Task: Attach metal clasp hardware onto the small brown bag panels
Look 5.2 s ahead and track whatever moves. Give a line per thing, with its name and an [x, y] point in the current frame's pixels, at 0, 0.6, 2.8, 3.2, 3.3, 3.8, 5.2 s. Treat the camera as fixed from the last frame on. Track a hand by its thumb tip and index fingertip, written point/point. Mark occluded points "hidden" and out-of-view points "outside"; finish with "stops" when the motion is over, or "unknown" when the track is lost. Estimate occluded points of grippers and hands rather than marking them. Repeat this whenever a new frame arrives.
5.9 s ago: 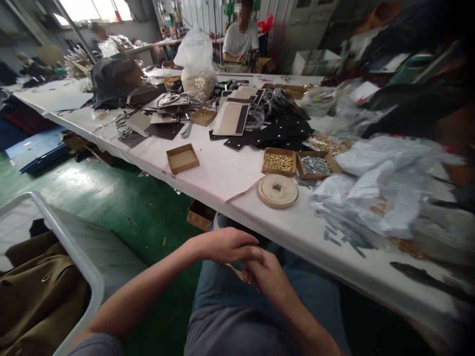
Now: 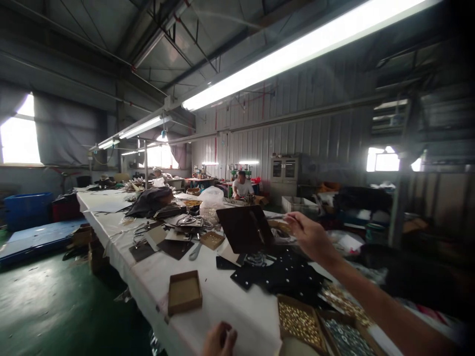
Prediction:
dark brown bag panel with handle: [246, 228] outside hidden outside outside outside hidden
right hand: [288, 219]/[286, 220] [289, 321]/[294, 323] outside unknown

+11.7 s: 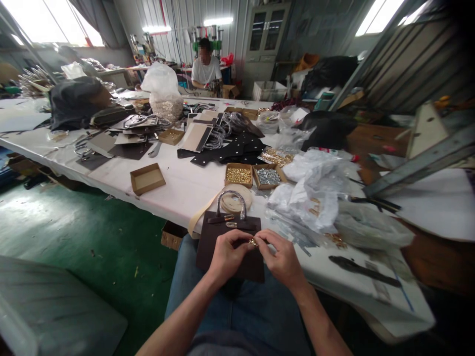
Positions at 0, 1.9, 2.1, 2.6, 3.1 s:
left hand: [254, 245]/[256, 242] [253, 247]/[255, 247] [253, 250]/[255, 249] [247, 249]/[248, 247] [242, 245]/[245, 249]
right hand: [259, 239]/[256, 245] [261, 251]/[258, 248] [260, 249]/[257, 246] [257, 250]/[253, 247] [253, 251]/[250, 246]

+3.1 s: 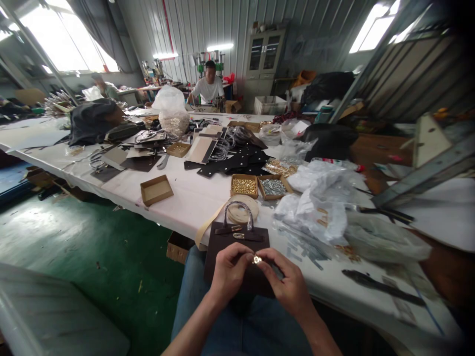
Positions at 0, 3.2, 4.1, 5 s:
dark brown bag panel with handle: [239, 256] [244, 256] [235, 263] [229, 271]
small gold metal clasp: [257, 260] [269, 248] hidden [245, 236]
left hand: [251, 256]/[254, 259] [220, 236]/[225, 227] [226, 228]/[222, 215] [221, 238]/[222, 231]
right hand: [262, 263]/[259, 257] [270, 250]/[271, 241] [278, 248]/[280, 247] [244, 238]/[248, 229]

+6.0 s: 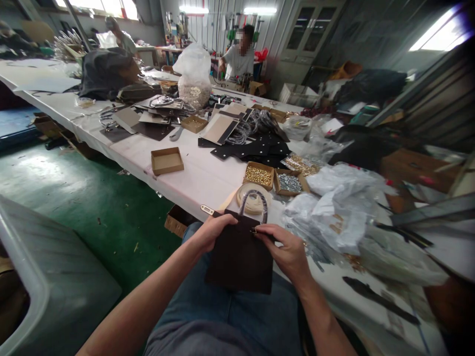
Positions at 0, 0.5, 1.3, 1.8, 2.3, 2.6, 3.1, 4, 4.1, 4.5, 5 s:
dark brown bag panel with handle: [239, 254] [238, 255] [238, 258] [239, 260] [241, 261] [241, 259] [242, 259] [241, 260] [240, 260] [242, 262] [240, 266]
left hand: [237, 222]/[237, 221] [235, 222]/[234, 223] [234, 224]/[232, 222] [228, 222]/[230, 224] [228, 224]/[230, 225] [228, 223]/[230, 226] [233, 228]/[231, 225] [235, 249]/[226, 239] [234, 249]/[223, 237] [234, 251]/[225, 248] [235, 254]/[226, 253]
right hand: [260, 234]/[256, 230] [256, 236]/[250, 235] [250, 238]/[245, 241] [254, 235]/[248, 229] [251, 236]/[247, 238] [250, 236]/[249, 242] [249, 238]/[246, 242] [253, 252]/[255, 251] [252, 253]/[252, 254] [253, 256]/[255, 260] [252, 258]/[250, 262]

